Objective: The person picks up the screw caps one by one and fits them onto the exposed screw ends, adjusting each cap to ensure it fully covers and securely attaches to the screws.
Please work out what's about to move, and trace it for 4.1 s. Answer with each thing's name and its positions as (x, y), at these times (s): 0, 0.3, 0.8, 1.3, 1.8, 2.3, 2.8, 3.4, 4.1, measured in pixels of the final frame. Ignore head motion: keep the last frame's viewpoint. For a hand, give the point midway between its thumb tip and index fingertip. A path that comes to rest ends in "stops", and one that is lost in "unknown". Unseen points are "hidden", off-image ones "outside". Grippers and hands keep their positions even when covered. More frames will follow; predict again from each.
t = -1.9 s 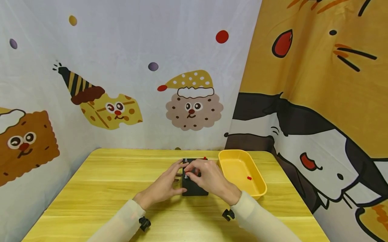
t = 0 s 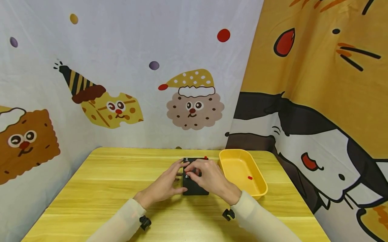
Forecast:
right hand: (187, 174) (187, 175) (187, 175) (187, 176) (187, 176) (187, 175) (188, 176) (193, 173) (207, 165)

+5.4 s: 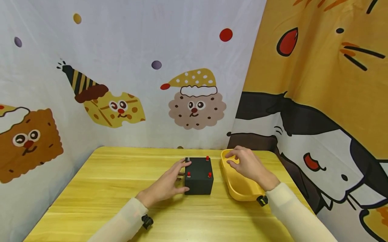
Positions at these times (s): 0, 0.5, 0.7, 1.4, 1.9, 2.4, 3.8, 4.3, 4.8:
right hand: (228, 162) (235, 162) (236, 163) (242, 170) (245, 171) (250, 171) (255, 177) (254, 174) (253, 169)

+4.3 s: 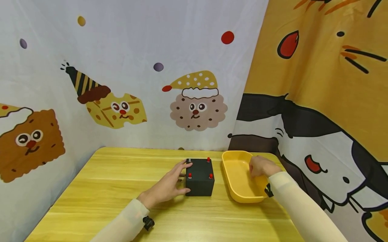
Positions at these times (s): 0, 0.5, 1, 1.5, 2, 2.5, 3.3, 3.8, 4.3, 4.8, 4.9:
small red screw cap: hidden hidden hidden hidden (240, 157) (234, 154) (222, 153) (216, 152) (210, 151) (205, 150) (203, 150)
right hand: (255, 176) (254, 171) (252, 167) (247, 163) (242, 160) (235, 155) (224, 154) (217, 154) (211, 153) (205, 152) (204, 152)

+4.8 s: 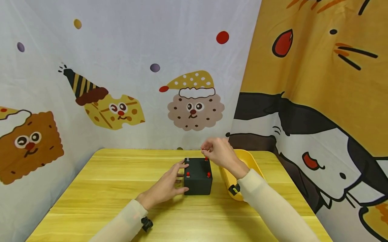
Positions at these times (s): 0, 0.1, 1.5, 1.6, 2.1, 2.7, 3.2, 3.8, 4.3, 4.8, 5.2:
small red screw cap: (202, 149) (201, 149) (189, 152) (188, 152) (187, 153) (187, 155) stops
right hand: (202, 151) (201, 151) (189, 153) (189, 154) (188, 155) (188, 156) stops

